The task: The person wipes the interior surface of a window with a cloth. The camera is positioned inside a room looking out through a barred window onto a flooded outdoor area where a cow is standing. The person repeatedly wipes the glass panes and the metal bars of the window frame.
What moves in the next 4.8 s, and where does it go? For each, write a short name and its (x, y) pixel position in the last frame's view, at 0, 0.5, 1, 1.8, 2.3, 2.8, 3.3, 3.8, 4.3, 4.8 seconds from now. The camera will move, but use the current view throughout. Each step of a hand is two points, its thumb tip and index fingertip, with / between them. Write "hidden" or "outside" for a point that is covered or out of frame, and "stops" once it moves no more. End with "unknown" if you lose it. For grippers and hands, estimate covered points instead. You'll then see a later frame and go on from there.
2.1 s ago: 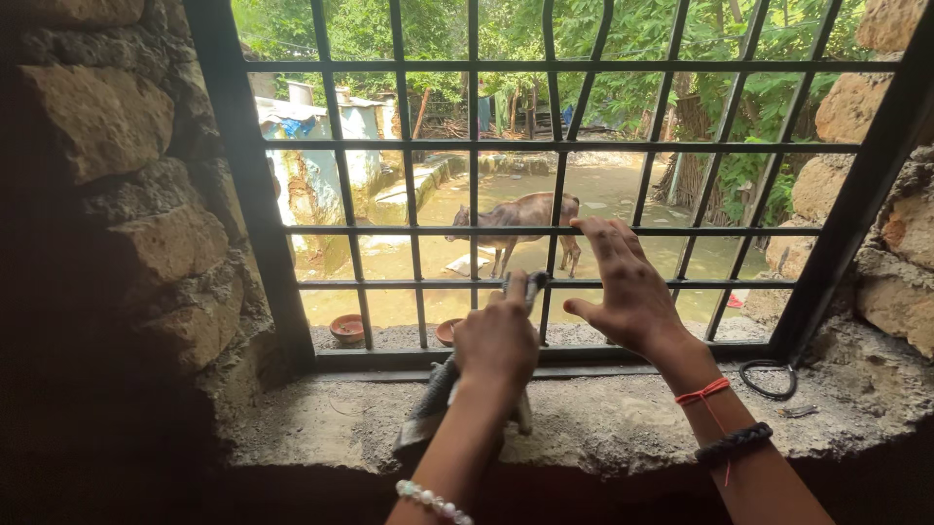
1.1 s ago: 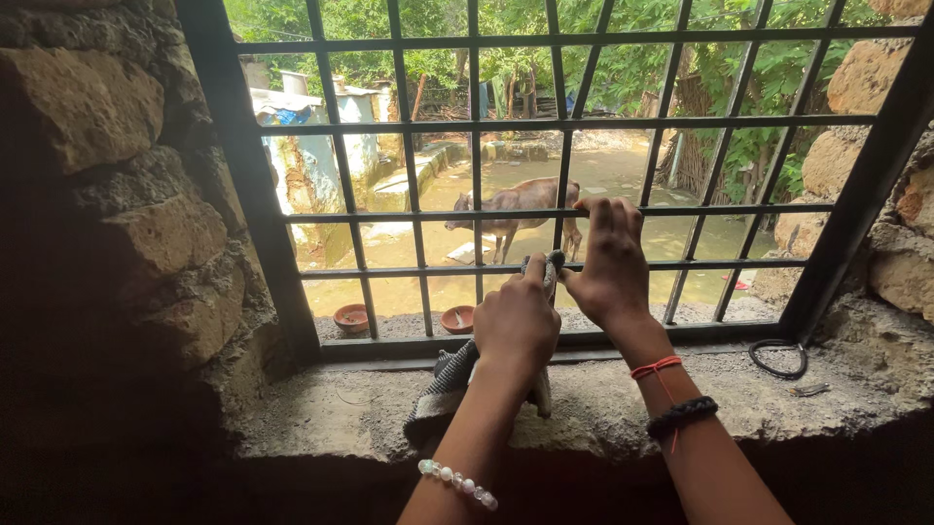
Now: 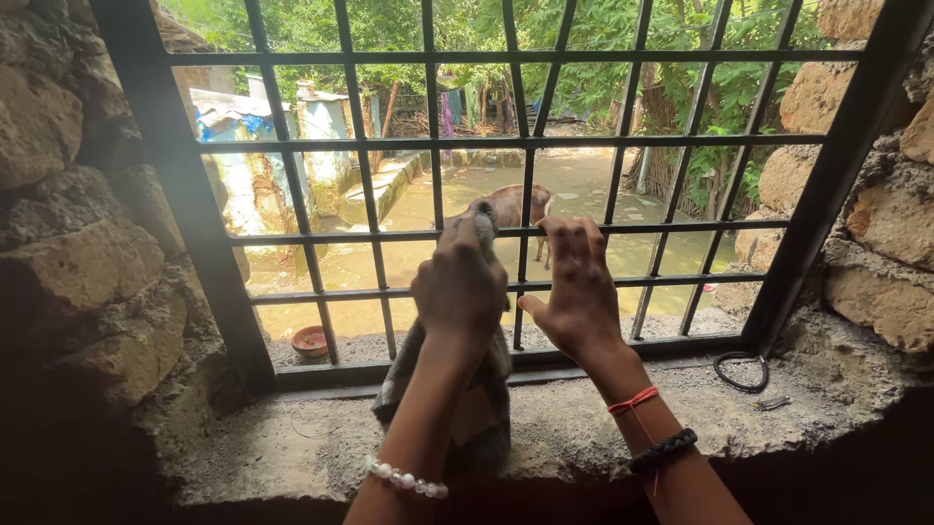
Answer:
dark grey and white checked cloth: (489, 372) (438, 385) (420, 359) (397, 417) (407, 394) (444, 389) (493, 364) (557, 342) (616, 249) (620, 348)
left hand: (484, 242)/(474, 220) (448, 251)/(450, 204) (501, 254)/(490, 214) (469, 325)/(461, 268) (472, 288)/(464, 265) (547, 292)/(515, 270) (476, 289)/(475, 262) (533, 297)/(555, 282) (582, 269)/(551, 231) (543, 298)/(515, 286)
right hand: (521, 298)/(547, 226) (530, 299)/(548, 220) (520, 298)/(549, 213) (516, 362)/(534, 273) (514, 353)/(534, 273) (529, 320)/(543, 278) (536, 344)/(545, 279) (542, 349)/(553, 306) (594, 271)/(611, 248) (594, 298)/(624, 259)

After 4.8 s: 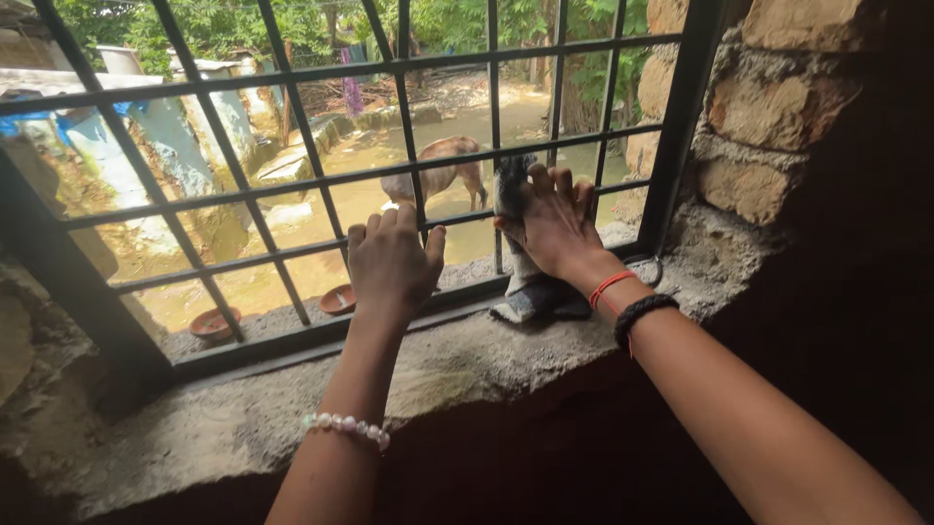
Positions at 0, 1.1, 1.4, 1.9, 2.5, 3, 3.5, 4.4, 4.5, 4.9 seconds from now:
dark grey and white checked cloth: (525, 270) (538, 251) (472, 220) (474, 225) (646, 223) (614, 201) (472, 195) (407, 214) (369, 231) (406, 186)
left hand: (440, 232)/(412, 225) (426, 239)/(412, 235) (416, 237)/(404, 231) (429, 237)/(411, 232) (425, 234)/(407, 226) (425, 236)/(409, 224) (438, 217)/(411, 198) (497, 147)/(501, 114) (461, 146)/(453, 132) (402, 144)/(385, 138)
right hand: (495, 225)/(518, 183) (520, 230)/(519, 194) (481, 226)/(469, 208) (474, 227)/(456, 200) (629, 164)/(653, 136) (599, 193)/(602, 169) (465, 201)/(467, 177) (511, 168)/(520, 150) (513, 173)/(526, 158) (501, 173)/(522, 159)

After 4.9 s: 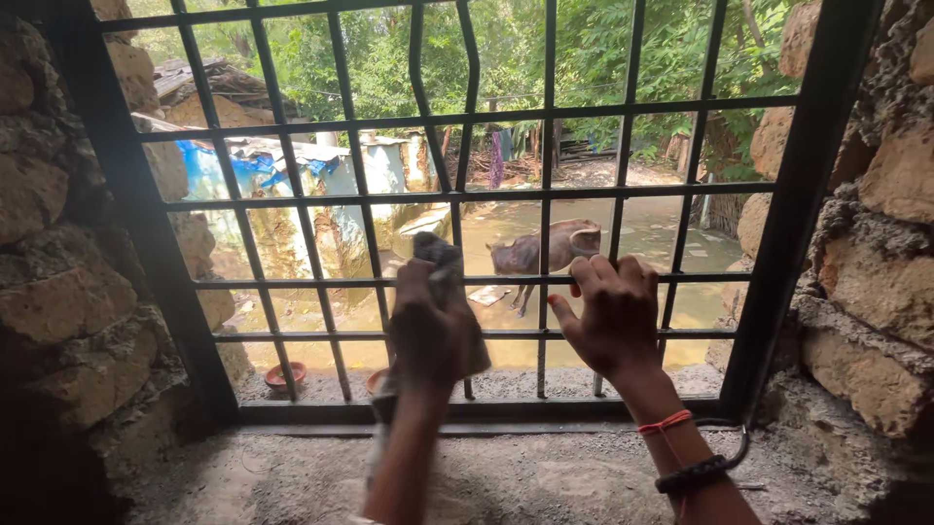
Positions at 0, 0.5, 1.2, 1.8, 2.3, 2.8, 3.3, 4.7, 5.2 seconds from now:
dark grey and white checked cloth: (450, 306) (468, 305) (497, 364) (336, 338) (486, 367) (282, 316) (324, 289) (484, 323) (469, 278)
left hand: (453, 268)/(440, 261) (478, 271)/(463, 269) (577, 289)/(566, 281) (342, 279)/(327, 278) (574, 287)/(566, 277) (288, 275)/(270, 277) (342, 289)/(333, 282) (436, 299)/(473, 306) (451, 315)/(437, 298)
right hand: (558, 302)/(581, 292) (564, 301)/(582, 285) (571, 295)/(581, 260) (558, 311)/(579, 284) (568, 296)/(580, 273) (483, 302)/(492, 256) (363, 328)/(383, 284) (505, 287)/(526, 259) (474, 298)/(483, 259)

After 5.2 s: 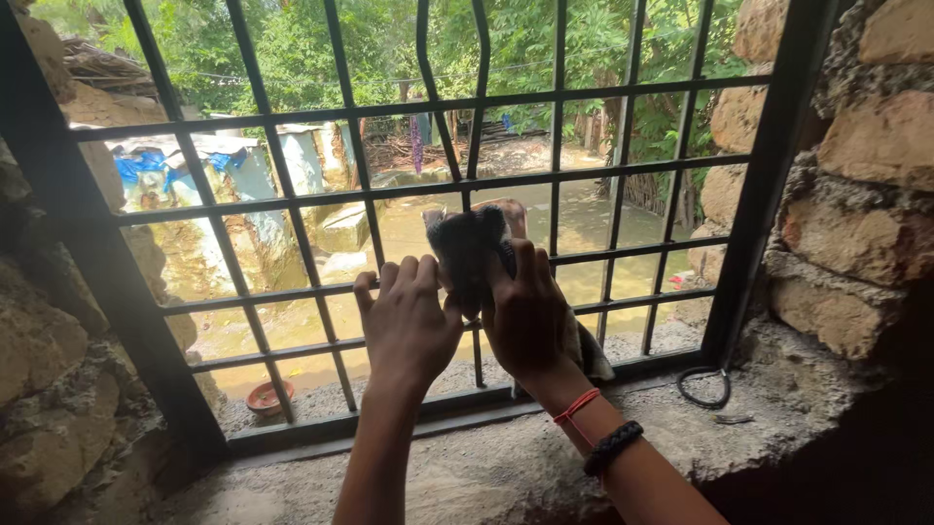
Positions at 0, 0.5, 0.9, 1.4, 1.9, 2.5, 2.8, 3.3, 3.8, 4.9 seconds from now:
dark grey and white checked cloth: (474, 262) (553, 265) (687, 233) (567, 253) (524, 265) (489, 286) (521, 258) (390, 188) (553, 195) (393, 196)
left hand: (455, 304)/(436, 288) (457, 308)/(436, 276) (459, 308)/(438, 273) (450, 311)/(427, 273) (446, 313)/(426, 269) (439, 315)/(428, 273) (435, 308)/(424, 276) (385, 230)/(347, 202) (370, 243)/(337, 198) (350, 237)/(334, 189)
right hand: (481, 283)/(487, 242) (568, 284)/(568, 262) (715, 252)/(709, 226) (551, 266)/(555, 227) (543, 279)/(519, 241) (499, 303)/(484, 272) (532, 258)/(528, 230) (402, 215)/(391, 183) (551, 219)/(551, 176) (396, 195)/(415, 166)

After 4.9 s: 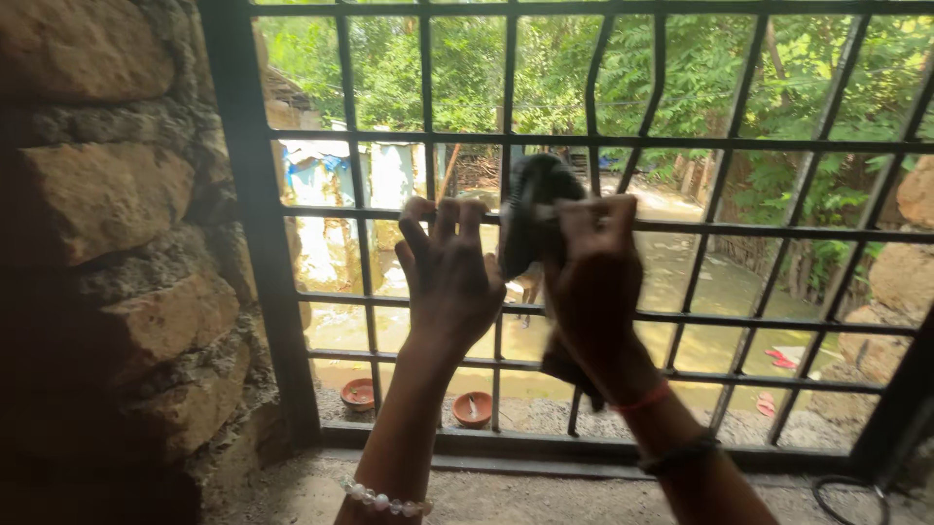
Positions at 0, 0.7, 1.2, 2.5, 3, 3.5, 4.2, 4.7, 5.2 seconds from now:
dark grey and white checked cloth: (537, 226) (416, 214) (500, 212) (363, 246) (486, 227) (337, 232) (584, 248) (601, 201) (817, 259)
left hand: (485, 259)/(481, 211) (403, 257)/(416, 197) (526, 234)/(507, 239) (365, 228)/(344, 199) (481, 249)/(468, 216) (344, 229)/(306, 195) (630, 285)/(616, 228) (587, 260)/(579, 227) (578, 268)/(569, 226)
right hand: (540, 226)/(566, 201) (514, 252)/(529, 206) (487, 263)/(504, 215) (492, 268)/(525, 215) (504, 270)/(522, 217) (502, 273)/(525, 213) (623, 255)/(616, 201) (615, 248)/(616, 207) (825, 255)/(848, 207)

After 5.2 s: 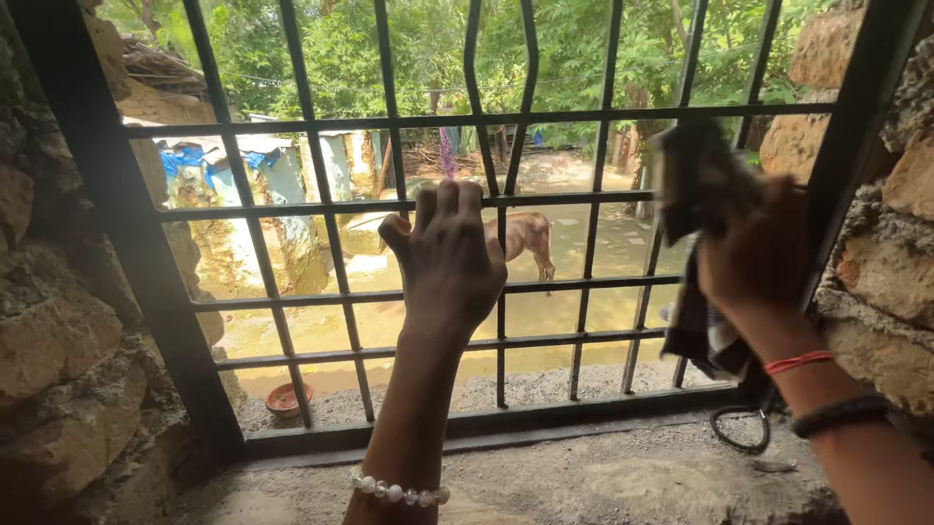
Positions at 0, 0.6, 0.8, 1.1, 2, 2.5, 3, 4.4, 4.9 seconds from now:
dark grey and white checked cloth: (698, 211) (527, 196) (509, 189) (676, 207) (506, 185) (538, 125) (761, 187) (480, 108) (393, 192)
left hand: (487, 245)/(472, 203) (501, 233)/(471, 193) (490, 229)/(478, 195) (477, 246)/(478, 205) (492, 233)/(473, 192) (483, 157)/(474, 106) (481, 173)/(475, 106) (460, 106)/(456, 62) (404, 53)/(419, 4)
right hand: (704, 207)/(718, 162) (507, 235)/(528, 192) (502, 228)/(515, 172) (665, 216)/(698, 197) (513, 212)/(521, 155) (572, 156)/(555, 112) (768, 142)/(788, 93) (469, 136)/(465, 95) (469, 119)/(468, 64)

